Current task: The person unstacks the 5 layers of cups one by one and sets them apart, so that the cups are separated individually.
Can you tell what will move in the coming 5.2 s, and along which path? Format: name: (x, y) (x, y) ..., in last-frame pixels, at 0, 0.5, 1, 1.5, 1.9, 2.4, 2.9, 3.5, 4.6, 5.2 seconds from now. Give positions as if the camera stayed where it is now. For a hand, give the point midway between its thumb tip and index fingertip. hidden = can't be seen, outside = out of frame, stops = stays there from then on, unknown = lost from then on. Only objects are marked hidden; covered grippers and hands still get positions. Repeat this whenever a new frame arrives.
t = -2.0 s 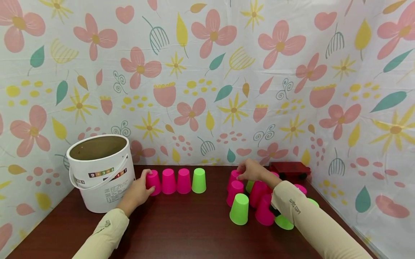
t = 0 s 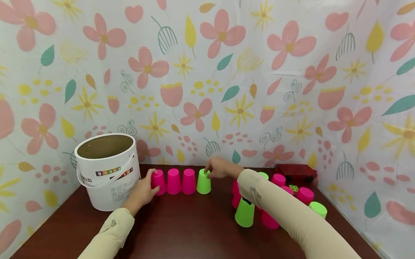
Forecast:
green plastic cup: (204, 182) (204, 182) (212, 178) (222, 182) (224, 183) (226, 179) stops
pink plastic cup: (189, 182) (189, 182) (189, 182) (189, 182) (189, 182) (189, 182) (189, 182) (189, 183) (217, 191) (224, 195)
right hand: (212, 176) (212, 177) (220, 173) (229, 176) (233, 176) (215, 170) (196, 173) (193, 176) (220, 183) (230, 190)

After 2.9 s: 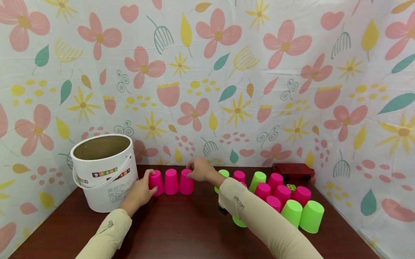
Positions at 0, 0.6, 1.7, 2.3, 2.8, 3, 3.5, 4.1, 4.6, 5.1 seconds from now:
pink plastic cup: (187, 182) (186, 183) (214, 191) (222, 195) (223, 196) (223, 195) (222, 190) stops
right hand: (193, 173) (191, 176) (217, 183) (227, 189) (230, 188) (230, 183) (197, 177) (179, 174) stops

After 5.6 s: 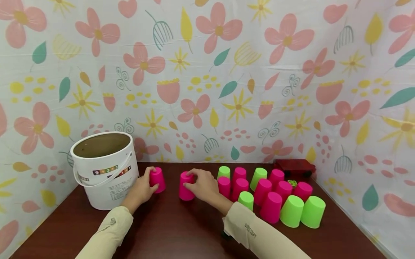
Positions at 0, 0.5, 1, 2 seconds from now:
pink plastic cup: (187, 186) (208, 199) (223, 205) (223, 205)
right hand: (192, 179) (215, 191) (228, 199) (231, 200)

